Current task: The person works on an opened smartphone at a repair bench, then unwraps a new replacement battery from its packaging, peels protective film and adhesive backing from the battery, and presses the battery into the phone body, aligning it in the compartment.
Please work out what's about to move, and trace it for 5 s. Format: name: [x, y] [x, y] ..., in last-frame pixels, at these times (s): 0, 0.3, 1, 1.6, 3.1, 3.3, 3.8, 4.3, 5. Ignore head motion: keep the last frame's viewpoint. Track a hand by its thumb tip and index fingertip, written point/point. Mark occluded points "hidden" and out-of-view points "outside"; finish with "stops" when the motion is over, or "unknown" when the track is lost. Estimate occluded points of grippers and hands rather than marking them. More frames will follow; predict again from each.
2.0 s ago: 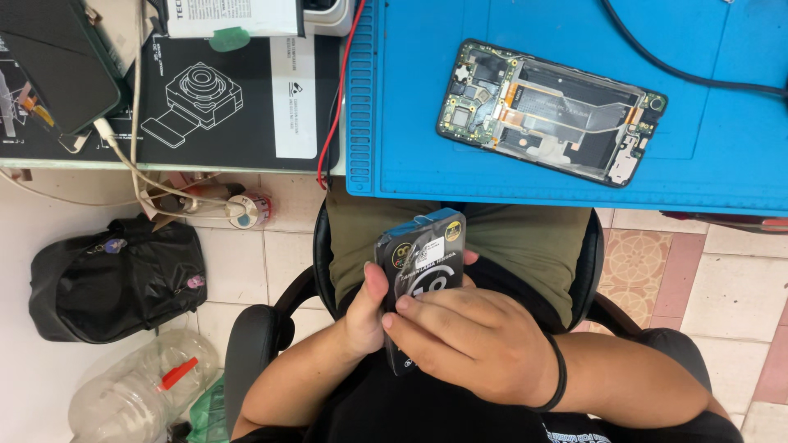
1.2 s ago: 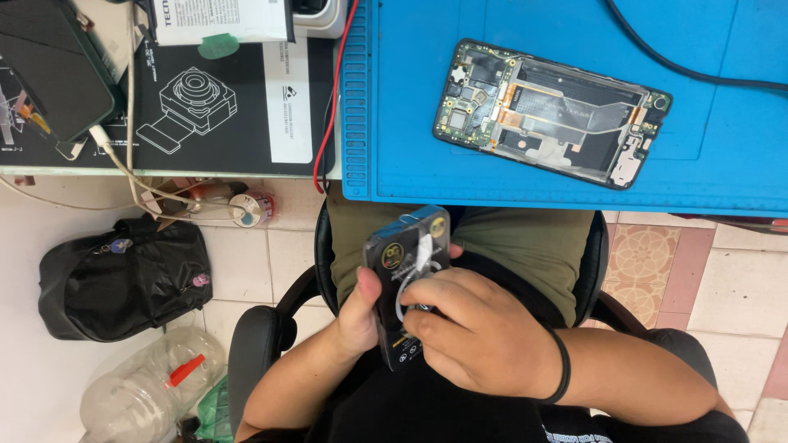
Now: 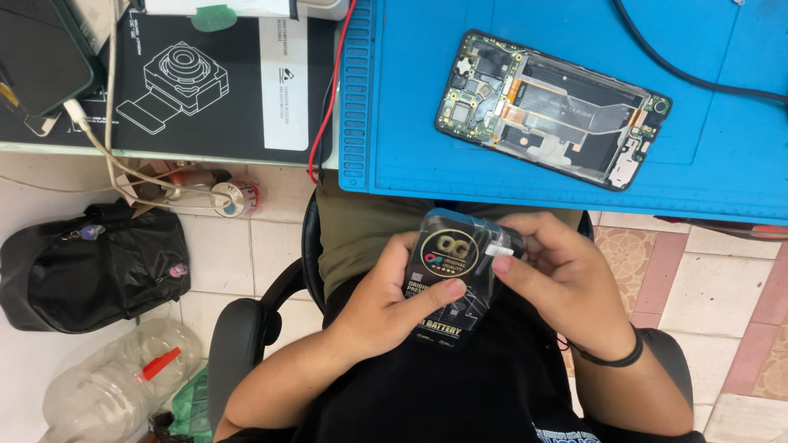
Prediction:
black battery tin base: [451, 278] [453, 286] [443, 308] [438, 310] [477, 291] [502, 268] [560, 269] outside [786, 146]
printed battery tin lid: [446, 283] [448, 291] [440, 314] [434, 316] [471, 298] [502, 277] [559, 277] outside [782, 154]
clear plastic wrapper: [462, 271] [458, 281] [446, 299] [447, 310] [437, 330] [442, 310] [459, 316] [398, 288] outside
left hand: [455, 289]/[443, 245] [446, 294]/[441, 254] [441, 265]/[446, 257] [451, 279]/[455, 261] [395, 339]/[405, 310] [388, 330]/[386, 319] [386, 347]/[379, 335] [331, 325]/[322, 315] outside
right hand: [500, 266]/[493, 238] [478, 273]/[488, 255] [469, 305]/[486, 285] [470, 309]/[483, 288] [517, 283]/[516, 260] [582, 283]/[581, 260] [682, 279]/[671, 255] outside outside

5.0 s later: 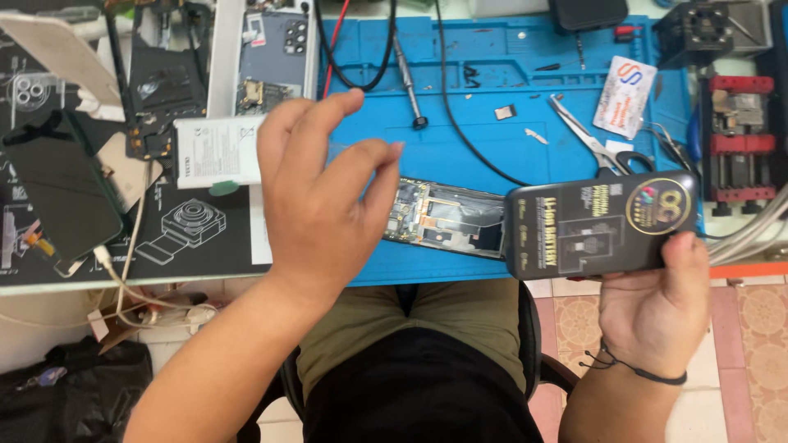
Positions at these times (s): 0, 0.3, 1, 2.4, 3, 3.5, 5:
black battery tin base: [601, 221] [553, 207] [488, 179] [432, 333] [436, 381] [456, 381] [492, 283]
printed battery tin lid: [601, 226] [552, 211] [467, 173] [421, 334] [420, 384] [419, 378] [295, 53]
clear plastic wrapper: [345, 154] [333, 219] stops
black foam sheet with OG logo: hidden hidden hidden hidden hidden [447, 380] [491, 282]
left hand: [398, 160]/[388, 132] [508, 249]/[503, 156] [465, 234]/[468, 146] [420, 387]/[415, 262] [416, 423]/[418, 305] [425, 421]/[405, 304] [303, 53]/[259, 44]
right hand: [690, 243]/[657, 224] [635, 210]/[624, 191] [476, 202]/[523, 85] [441, 396]/[435, 261] [433, 428]/[430, 303] [462, 412]/[446, 304] [496, 284]/[494, 241]

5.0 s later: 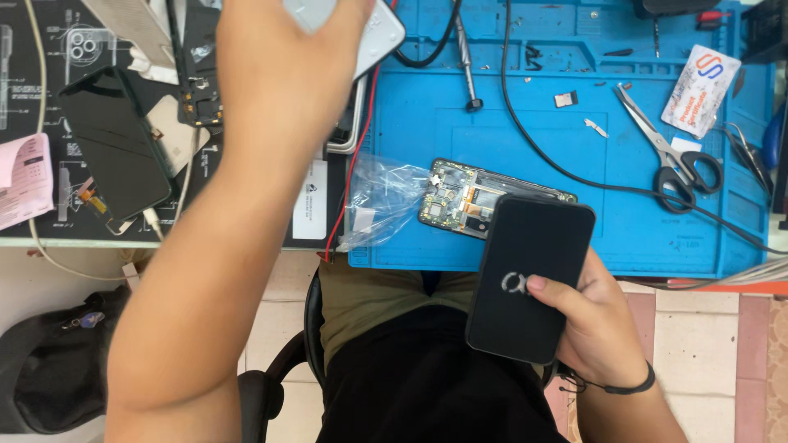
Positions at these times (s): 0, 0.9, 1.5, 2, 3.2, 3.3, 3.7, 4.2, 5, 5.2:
black battery tin base: [531, 278] [461, 237] [434, 232] [418, 235] [449, 237] [447, 238] [446, 241] [451, 241] [465, 227] [458, 224]
printed battery tin lid: [357, 27] [311, 52] stops
black foam sheet with OG logo: [531, 278] [457, 241] [446, 48] [319, 4] [348, 44] stops
new battery with yellow sticker: hidden hidden [429, 243] [413, 247] [440, 262] [436, 262] [485, 191] [671, 217] [662, 234] [662, 234]
translucent battery pouch: hidden hidden [430, 225] [415, 227] [443, 249] [442, 248] [498, 171] [688, 198] [673, 222] [673, 222]
black and gold certificate card: hidden hidden [427, 279] [412, 283] [447, 292] [448, 289] [447, 275] [457, 275] [481, 262] [476, 260]
clear sheet with white adhesive strips: hidden hidden hidden hidden hidden hidden [431, 203] [448, 205] [461, 196] [453, 195]
left hand: [368, 30]/[322, 16] [409, 232]/[461, 219] [389, 234]/[433, 217] [371, 241]/[419, 221] [441, 276]/[438, 222] [441, 276]/[436, 222] [439, 273]/[437, 225] [428, 267]/[430, 224] [449, 260]/[449, 219] [447, 261]/[444, 215]
right hand: [535, 280]/[536, 236] [459, 242]/[469, 220] [475, 2]/[492, 10] [376, 51]/[374, 33] [466, 212]/[464, 200] [471, 203]/[471, 192] [581, 109]/[585, 115] [764, 153]/[751, 151] [539, 272]/[558, 228] [484, 280]/[494, 227]

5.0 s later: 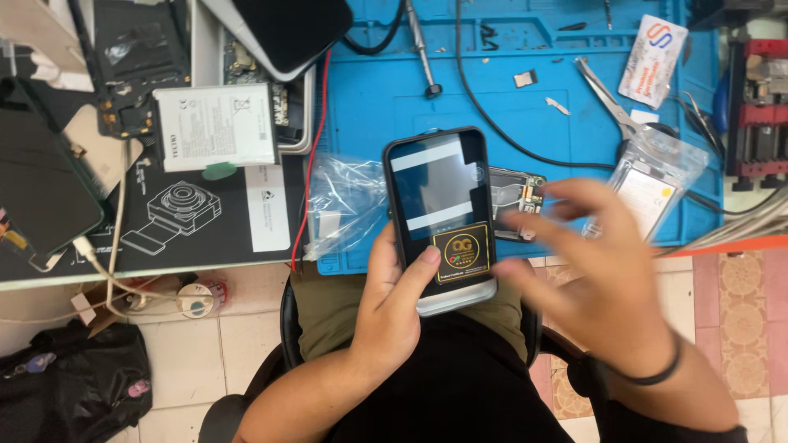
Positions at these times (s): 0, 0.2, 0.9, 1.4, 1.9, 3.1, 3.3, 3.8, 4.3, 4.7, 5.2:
black battery tin base: [441, 219] [433, 216] [452, 224] [455, 230] [428, 231] [427, 234] [424, 233] [429, 234] [435, 231] [434, 227] [394, 100]
black and gold certificate card: [461, 253] [456, 252] [499, 291] [487, 272] [465, 261] [468, 264] [493, 277] [439, 257] [446, 264] [449, 270] [423, 148]
clear sheet with white adhesive strips: [433, 187] [425, 187] [445, 201] [447, 208] [420, 212] [420, 216] [419, 215] [418, 207] [424, 215] [421, 224] [386, 86]
left hand: [428, 255]/[423, 212] [427, 257]/[417, 209] [430, 252]/[428, 213] [444, 274]/[426, 221] [435, 279]/[400, 224] [426, 283]/[399, 226] [398, 268]/[396, 224] [376, 261]/[399, 226] [428, 300]/[399, 221] [438, 308]/[400, 215] [424, 315]/[401, 236]
right hand: [521, 256]/[536, 210] [466, 272]/[472, 216] [515, 311]/[527, 306] [511, 296]/[514, 287] [495, 277]/[502, 253] [505, 280]/[507, 257] [526, 281]/[528, 261] [454, 248]/[466, 221] [460, 269]/[468, 224] [466, 274]/[481, 214] [451, 137]/[450, 59]

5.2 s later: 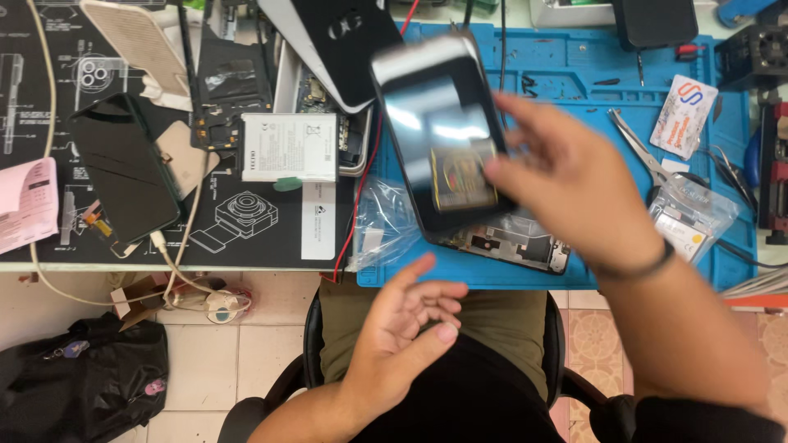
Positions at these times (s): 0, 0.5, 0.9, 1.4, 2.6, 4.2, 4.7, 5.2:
black battery tin base: [443, 135] [347, 27] [366, 67] stops
new battery with yellow sticker: [680, 234] [680, 234] [680, 234] [659, 254] [497, 412] [430, 388] [435, 358] [477, 356]
translucent battery pouch: [689, 219] [689, 219] [689, 219] [671, 242] [511, 407] [441, 384] [443, 350] [477, 347]
black and gold certificate card: [464, 178] [362, 32] [357, 44] stops
clear sheet with white adhesive strips: [437, 123] outside stops
left hand: [453, 334]/[436, 258] [459, 366]/[458, 306] [446, 381]/[426, 371] [456, 365]/[455, 340] [522, 381]/[510, 382] [428, 348]/[436, 346] [414, 312]/[425, 315] [473, 360]/[484, 341]
right hand: [491, 171]/[495, 103] [361, 4]/outside [550, 166]/[543, 120] [629, 268]/[719, 249] [534, 378]/[527, 364] unknown

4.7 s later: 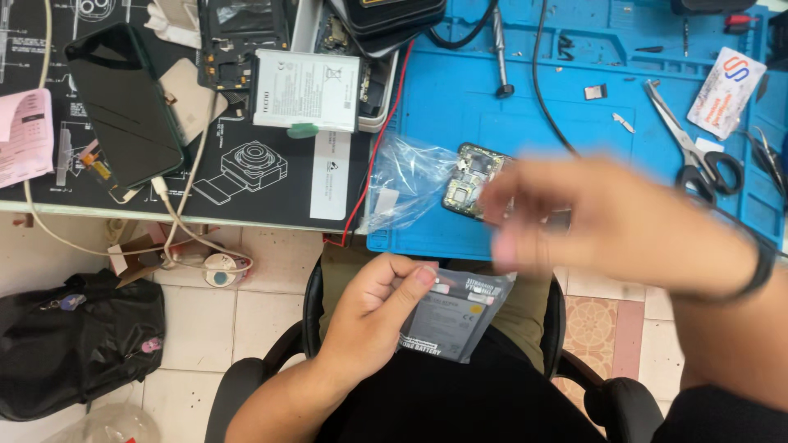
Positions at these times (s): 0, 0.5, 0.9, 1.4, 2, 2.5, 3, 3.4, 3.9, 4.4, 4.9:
new battery with yellow sticker: [446, 320] [479, 323] [474, 339] [466, 346] [480, 318] [576, 259] [585, 258] [552, 273] [525, 278] [532, 273] [519, 269]
translucent battery pouch: [453, 314] [482, 315] [482, 331] [470, 340] [467, 320] [331, 227] outside outside stops
small white connector cover: hidden hidden hidden hidden [532, 293] [632, 244] [635, 243] [590, 247] [559, 263] [545, 285] [532, 304]
left hand: [423, 276]/[433, 280] [480, 328]/[491, 310] [478, 355]/[474, 343] [472, 364]/[456, 358] [415, 334]/[425, 294] [294, 254]/[281, 205] outside [539, 253]/[523, 170] [546, 293]/[547, 264] [513, 289]/[535, 265] [491, 290]/[522, 270]
right hand: [504, 240]/[492, 185] [522, 323]/[516, 303] [538, 321]/[518, 312] [503, 351]/[493, 330] [533, 314]/[538, 310] [623, 262]/[625, 251] [631, 261]/[629, 250] [590, 268]/[591, 252] [563, 277]/[583, 264] [542, 288]/[555, 282] [547, 309]/[540, 303]

